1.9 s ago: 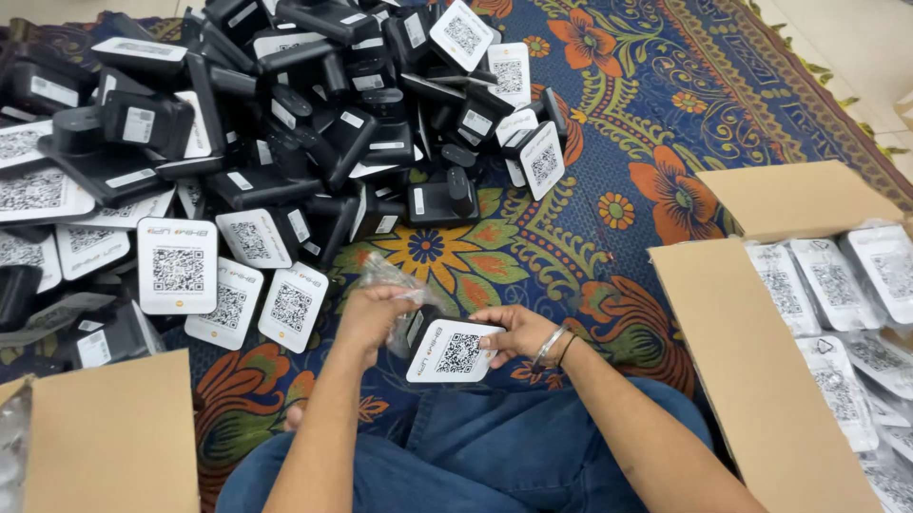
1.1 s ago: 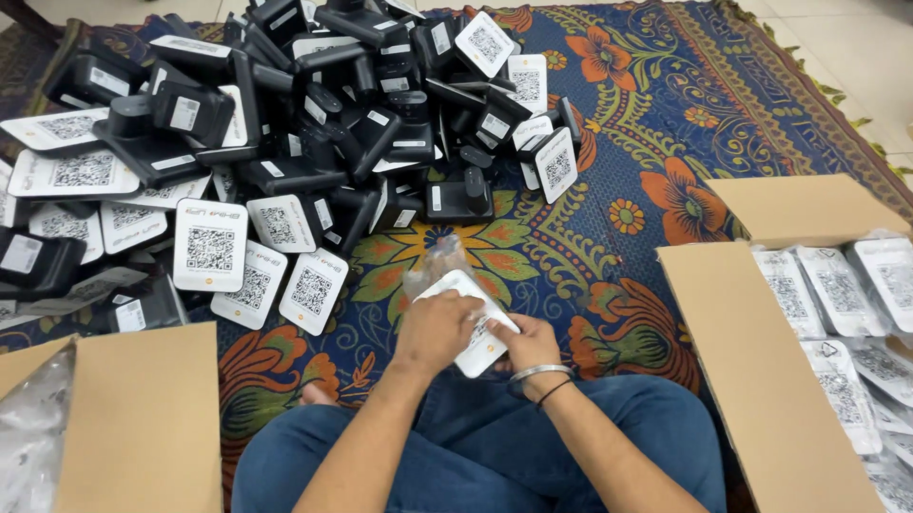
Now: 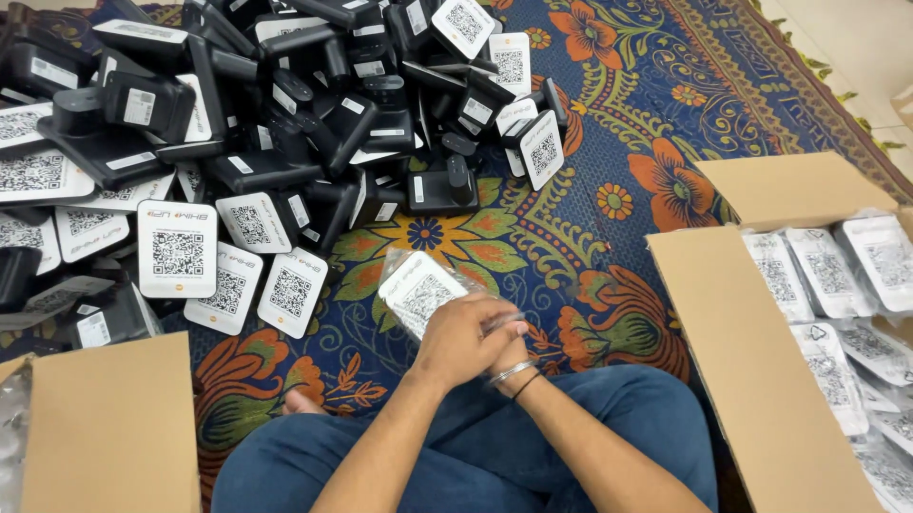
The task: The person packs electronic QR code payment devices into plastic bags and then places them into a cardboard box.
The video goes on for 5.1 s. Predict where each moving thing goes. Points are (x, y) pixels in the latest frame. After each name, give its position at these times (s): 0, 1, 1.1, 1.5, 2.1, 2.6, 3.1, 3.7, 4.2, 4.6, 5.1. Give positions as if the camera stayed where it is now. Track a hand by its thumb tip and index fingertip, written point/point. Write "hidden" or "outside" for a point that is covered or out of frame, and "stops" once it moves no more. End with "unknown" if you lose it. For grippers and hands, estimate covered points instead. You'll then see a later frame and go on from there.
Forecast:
QR code payment device: (425, 296) (428, 318) (428, 319) (435, 288) (426, 290) (427, 290) (445, 308) (482, 283) (912, 316) outside (884, 365)
clear plastic bag: (424, 292) (435, 312) (439, 313) (441, 292) (431, 303) (438, 305) (445, 315) (480, 283) (906, 306) outside (884, 365)
left hand: (505, 320)/(501, 304) (402, 265)/(390, 276) (422, 267)/(384, 273) (453, 296)/(446, 292) (435, 297)/(429, 296) (442, 290)/(436, 308) (418, 318)/(402, 316) (444, 290)/(446, 281) (779, 337)/(781, 293) (876, 429)/(874, 375) (830, 405)/(824, 360)
right hand: (471, 325)/(466, 319) (465, 335)/(461, 312) (459, 338)/(458, 309) (470, 329)/(466, 309) (471, 307)/(478, 289) (487, 291)/(476, 321) (456, 332)/(465, 291) (481, 324)/(476, 281) (823, 313)/(795, 299) outside (861, 375)/(861, 370)

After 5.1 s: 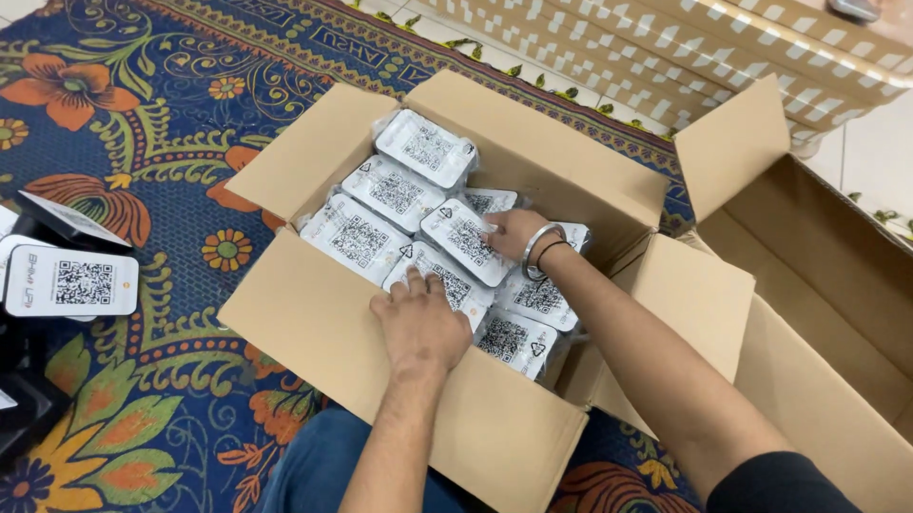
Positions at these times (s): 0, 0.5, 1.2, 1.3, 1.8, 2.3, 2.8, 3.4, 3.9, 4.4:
left hand: (450, 313)/(427, 276) (447, 306)/(417, 281) (75, 424)/(75, 414) outside unknown
right hand: (479, 241)/(485, 230) (443, 263)/(450, 203) (111, 423)/(116, 389) outside outside outside outside outside outside outside

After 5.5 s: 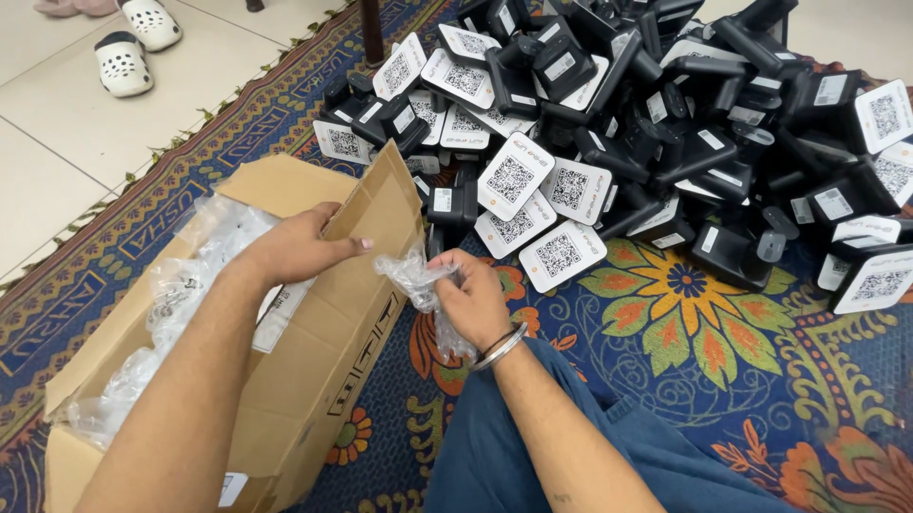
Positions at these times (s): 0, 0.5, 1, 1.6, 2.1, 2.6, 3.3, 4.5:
clear plastic bag: (425, 292) (425, 295) (526, 237) (756, 355) (733, 366) (742, 361) (698, 381) (485, 164)
cardboard box of plastic bags: (242, 342) (241, 343) (479, 257) stops
left hand: (365, 247)/(334, 206) (323, 242)/(292, 246) (504, 228)/(460, 188) (726, 315)/(724, 313) (725, 350)/(715, 327) (718, 318)/(717, 312) (703, 347)/(703, 346) (500, 160)/(514, 163)
right hand: (443, 279)/(431, 270) (439, 282)/(429, 273) (517, 249)/(512, 238) (797, 368)/(783, 366) (766, 353)/(754, 354) (778, 365)/(806, 346) (749, 371)/(741, 360) (485, 188)/(473, 183)

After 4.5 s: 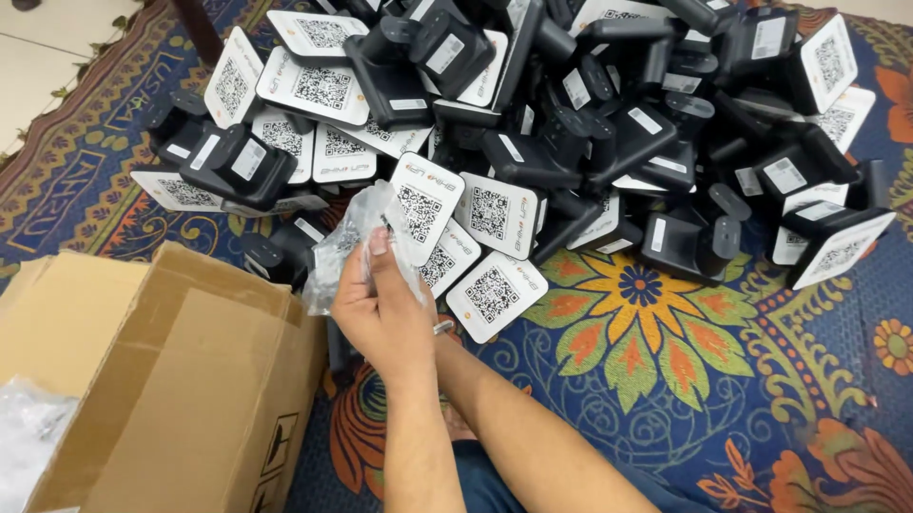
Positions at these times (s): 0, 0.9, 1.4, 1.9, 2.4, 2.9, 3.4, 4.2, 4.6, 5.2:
QR code payment device: hidden (778, 411) (741, 422) (744, 427) (661, 452) (711, 390) (743, 433) (751, 476) (732, 448) (820, 443)
clear plastic bag: (357, 245) (717, 395) (670, 423) (696, 422) (750, 443) (785, 422) (809, 479) (812, 509) (768, 476) (902, 485)
left hand: (376, 237)/(402, 230) (675, 349)/(676, 354) (654, 378)/(647, 373) (644, 339)/(652, 346) (674, 398)/(674, 390) (758, 432)/(745, 423) (664, 382)/(654, 382) (716, 453)/(646, 403) (673, 450)/(670, 399) (721, 412)/(711, 390)
right hand: (376, 249)/(361, 240) (777, 441)/(800, 442) (723, 428)/(751, 388) (765, 439)/(745, 422) (670, 437)/(655, 426) (693, 425)/(710, 397) (770, 433)/(773, 429) (834, 457)/(846, 455) (707, 455)/(739, 400) (768, 490)/(846, 452)

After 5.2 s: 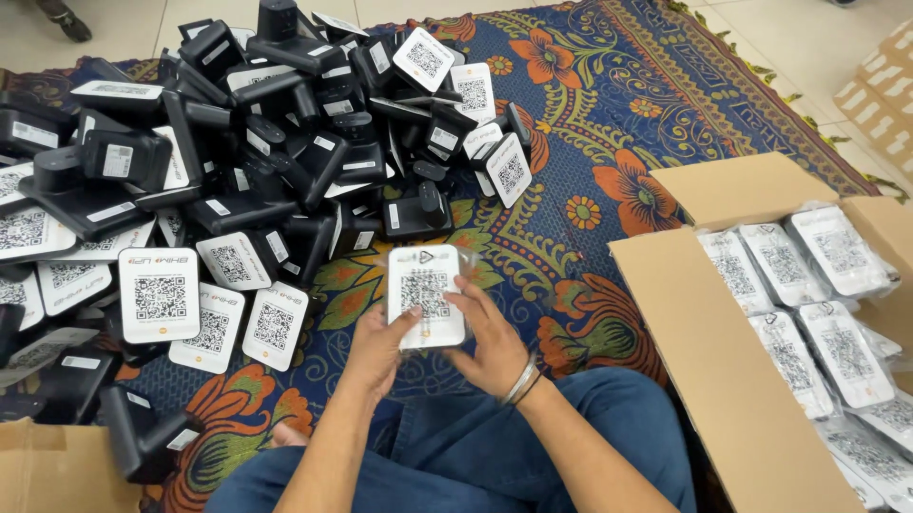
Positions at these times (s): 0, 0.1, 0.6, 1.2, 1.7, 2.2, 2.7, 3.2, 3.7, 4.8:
QR code payment device: (425, 296) (417, 291) (607, 291) outside outside outside outside outside hidden hidden
clear plastic bag: (428, 294) (420, 288) (619, 287) outside outside outside outside outside hidden hidden
cardboard box of plastic bags: (68, 469) (68, 469) (68, 469) (68, 469) (68, 469) (68, 469) (68, 469) (68, 469) (68, 469) outside
left hand: (420, 314)/(424, 304) (414, 308)/(406, 291) (549, 288)/(546, 309) (868, 462)/(843, 436) (898, 458)/(869, 369) (861, 441)/(824, 363) (819, 384)/(816, 360) (468, 244)/(463, 263) (96, 396)/(76, 386) outside
right hand: (455, 345)/(455, 294) (449, 338)/(474, 280) (588, 308)/(576, 296) (881, 415)/outside outside (858, 349)/outside (843, 317)/(898, 301) (559, 254)/(554, 247) (185, 360)/(193, 364) outside

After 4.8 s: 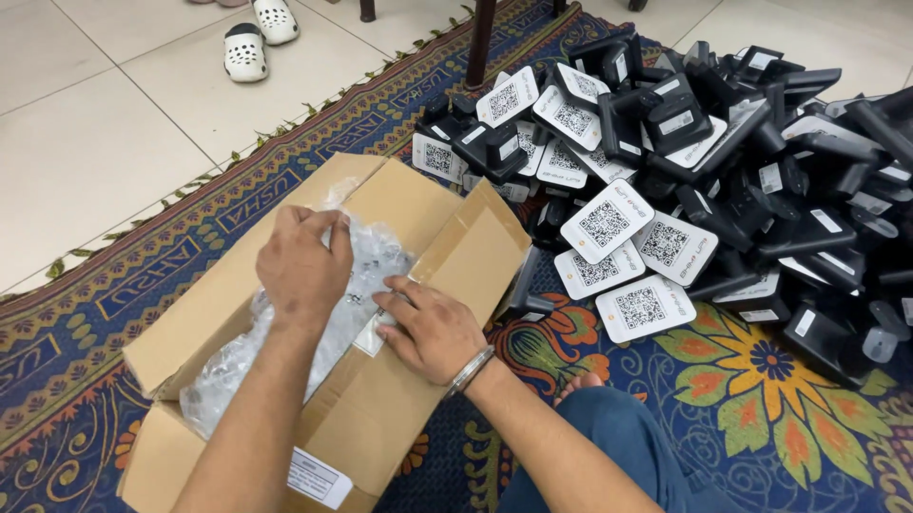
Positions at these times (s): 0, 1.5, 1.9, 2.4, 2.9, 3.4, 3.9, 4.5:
QR code payment device: (643, 308) (643, 308) (643, 308) (643, 308) (643, 308) (643, 308) (643, 308) (703, 368)
clear plastic bag: (342, 228) (841, 429) (770, 384) (846, 427) (807, 440) (835, 450) (691, 276) (751, 292)
cardboard box of plastic bags: (321, 342) (465, 277) stops
left hand: (342, 220)/(338, 220) (824, 378)/(817, 392) (815, 376)/(811, 387) (841, 436)/(840, 379) (791, 386)/(788, 383) (815, 413)/(827, 410) (693, 268)/(686, 270) (740, 275)/(736, 266)
right hand: (381, 331)/(377, 302) (881, 463)/(880, 446) (810, 431)/(835, 416) (871, 451)/(872, 444) (886, 456)/(877, 451) (877, 456)/(868, 443) (677, 354)/(671, 354) (697, 382)/(698, 377)

